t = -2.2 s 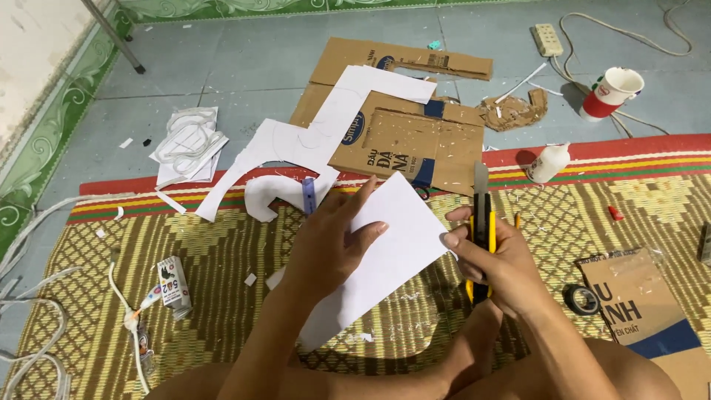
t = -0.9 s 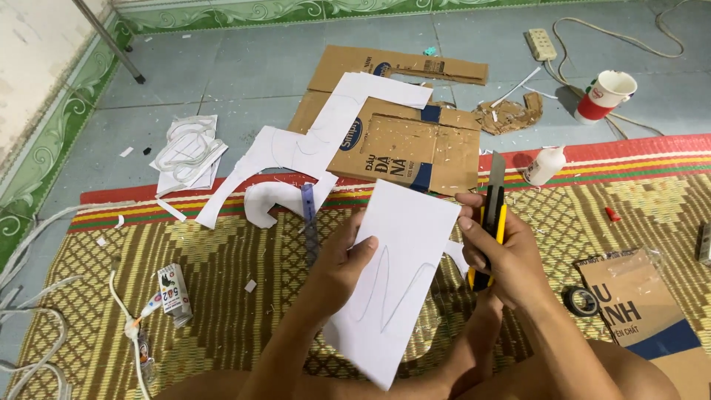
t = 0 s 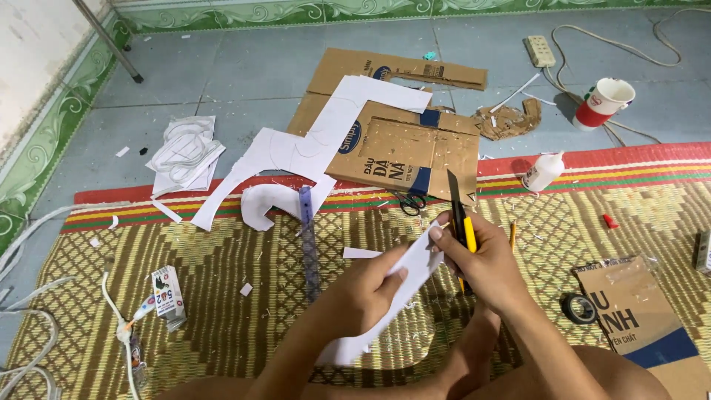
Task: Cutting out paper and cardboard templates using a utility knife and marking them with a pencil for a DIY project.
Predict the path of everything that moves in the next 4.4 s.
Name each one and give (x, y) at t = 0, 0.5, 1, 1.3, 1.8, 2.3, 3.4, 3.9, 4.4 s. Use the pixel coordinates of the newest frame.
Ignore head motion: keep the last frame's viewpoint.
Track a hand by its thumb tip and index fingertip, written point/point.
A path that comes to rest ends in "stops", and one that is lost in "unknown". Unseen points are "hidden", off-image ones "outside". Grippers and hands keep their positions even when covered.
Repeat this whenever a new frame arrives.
white rectangular board with pencil sketch: (394, 291) (298, 314) (298, 324) (299, 320) (298, 319) (295, 319) (367, 304) (352, 308) (352, 309)
yellow and black utility knife: (462, 228) (421, 247) (421, 241) (421, 241) (424, 241) (443, 233) (465, 240) (481, 205) (465, 236)
left hand: (401, 279)/(413, 249) (369, 242)/(375, 211) (369, 252)/(377, 220) (370, 247)/(381, 223) (368, 249)/(378, 220) (365, 252)/(382, 217) (386, 266)/(410, 243) (372, 264)/(395, 243) (381, 266)/(374, 257)
right hand: (436, 235)/(434, 225) (420, 258)/(419, 223) (420, 249)/(422, 219) (420, 249)/(421, 219) (421, 246)/(422, 218) (446, 238)/(443, 214) (439, 255)/(435, 248) (452, 208)/(453, 207) (436, 251)/(435, 253)

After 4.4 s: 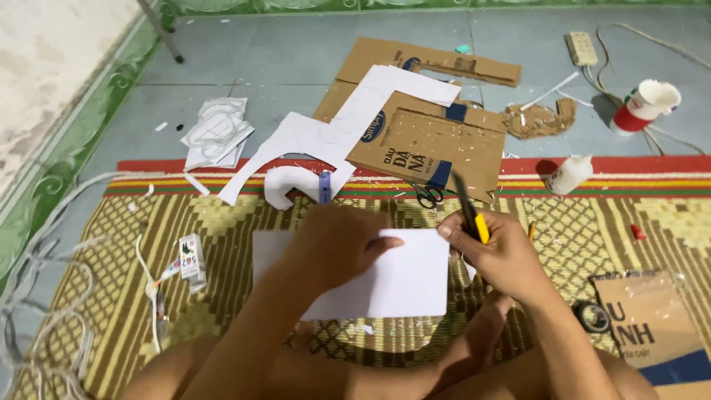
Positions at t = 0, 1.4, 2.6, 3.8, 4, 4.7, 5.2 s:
white rectangular board with pencil sketch: (361, 282) (394, 187) (400, 213) (404, 216) (399, 207) (394, 171) (395, 172)
yellow and black utility knife: (474, 222) (511, 206) (485, 229) (491, 228) (496, 223) (413, 257) (419, 253)
left hand: (391, 244)/(385, 237) (317, 200)/(322, 186) (336, 205)/(332, 186) (342, 210)/(333, 178) (358, 225)/(367, 240) (379, 227)/(383, 192) (376, 228)/(380, 194)
right hand: (445, 235)/(444, 236) (492, 198)/(489, 202) (465, 220)/(465, 238) (481, 203)/(482, 219) (485, 203)/(485, 216) (406, 262)/(403, 238) (416, 259)/(414, 238)

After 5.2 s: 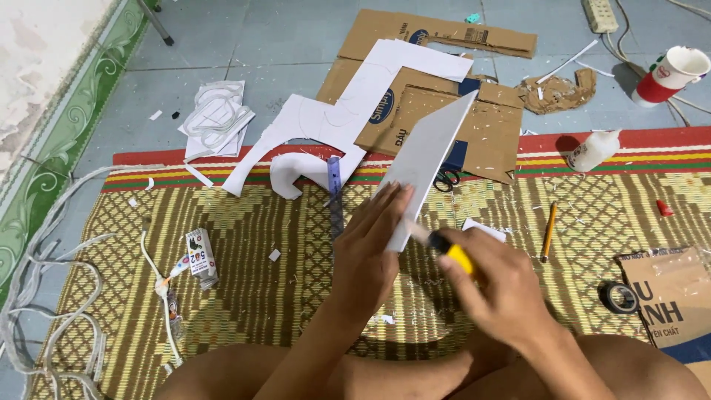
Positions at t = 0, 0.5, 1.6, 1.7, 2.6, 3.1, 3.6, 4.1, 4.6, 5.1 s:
white rectangular board with pencil sketch: (424, 164) (417, 160) (423, 165) (422, 165) (438, 260) (446, 306) (410, 270) stops
yellow and black utility knife: (450, 252) (442, 265) (443, 269) (443, 269) (563, 213) (482, 229) (485, 211) (469, 224) (487, 217) (485, 222)
left hand: (403, 227)/(409, 190) (391, 242)/(404, 191) (394, 245)/(408, 195) (394, 247)/(409, 195) (409, 234)/(388, 211) (434, 230)/(404, 206) (413, 231)/(398, 211) (411, 230)/(405, 207) (415, 239)/(407, 204) (407, 238)/(403, 207)
right hand: (446, 258)/(442, 234) (436, 273)/(431, 247) (435, 277)/(430, 253) (437, 276)/(431, 252) (538, 204)/(536, 197) (457, 254)/(454, 238) (483, 222)/(467, 190) (469, 233)/(461, 203) (486, 224)/(481, 200) (481, 224)/(470, 207)

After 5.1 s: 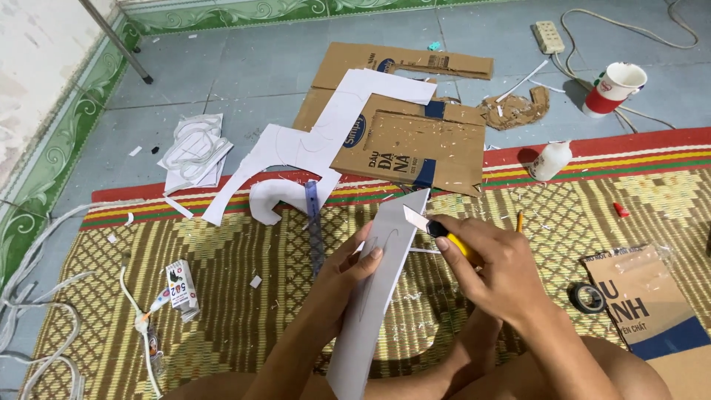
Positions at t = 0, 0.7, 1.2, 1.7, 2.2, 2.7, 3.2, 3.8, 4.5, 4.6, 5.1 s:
white rectangular board with pencil sketch: (378, 289) (379, 295) (374, 221) (360, 202) (342, 192) (362, 229) (338, 284) (338, 295) (339, 295) (340, 296) (343, 290)
yellow and black utility knife: (448, 237) (476, 205) (467, 218) (468, 228) (472, 227) (469, 241) (416, 247) (392, 271) (394, 270) (395, 269) (429, 251)
left hand: (377, 256)/(374, 225) (384, 270)/(383, 230) (342, 217)/(330, 197) (329, 216)/(325, 203) (320, 219)/(318, 210) (316, 219)/(235, 174) (363, 272)/(367, 258) (371, 270)/(365, 263) stops
right hand: (443, 239)/(433, 223) (474, 213)/(467, 195) (437, 222)/(435, 219) (444, 219)/(443, 216) (456, 215)/(446, 211) (440, 230)/(443, 235) (410, 254)/(412, 245) (391, 281)/(400, 274) (395, 278)/(404, 274) (394, 279)/(405, 274) (427, 263)/(437, 258)

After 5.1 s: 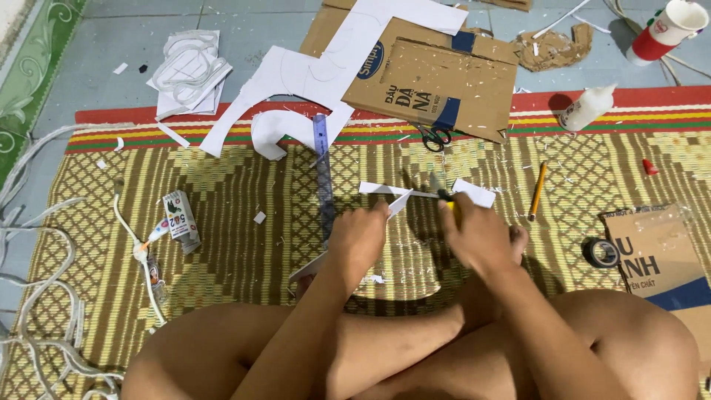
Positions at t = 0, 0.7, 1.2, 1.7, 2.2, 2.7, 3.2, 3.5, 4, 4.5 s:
white rectangular board with pencil sketch: (353, 237) (346, 238) (347, 236) (347, 235) (347, 234) (336, 226) (326, 218) (323, 216) (322, 220) (336, 239)
yellow and black utility knife: (447, 200) (408, 212) (436, 198) (409, 209) (433, 203) (443, 201) (478, 188) (447, 202) (473, 188) (406, 214)
left hand: (383, 218)/(380, 212) (382, 216)/(375, 215) (382, 216)/(376, 217) (378, 211)/(372, 213) (382, 214)/(375, 217) (389, 211)/(390, 203) (386, 201)/(386, 195) (386, 197)/(389, 190) (378, 199)/(376, 190) (388, 208)/(390, 203)
right hand: (445, 212)/(454, 208) (407, 222)/(415, 218) (437, 202)/(443, 207) (407, 212)/(413, 209) (408, 208)/(423, 194) (419, 211)/(420, 212) (462, 173)/(456, 195) (422, 206)/(421, 205) (460, 172)/(449, 197) (406, 225)/(403, 198)

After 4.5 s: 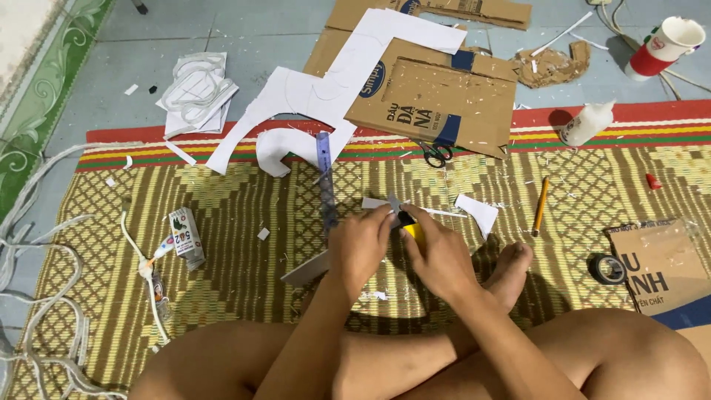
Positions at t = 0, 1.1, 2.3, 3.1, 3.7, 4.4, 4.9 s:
yellow and black utility knife: (408, 226) (415, 227) (416, 232) (433, 220) (433, 218) (420, 221) (420, 224)
right hand: (407, 237)/(405, 210) (413, 233)/(409, 213) (414, 236)/(407, 217) (431, 225)/(429, 206) (428, 224)/(427, 202) (418, 226)/(417, 205) (416, 230)/(413, 209)

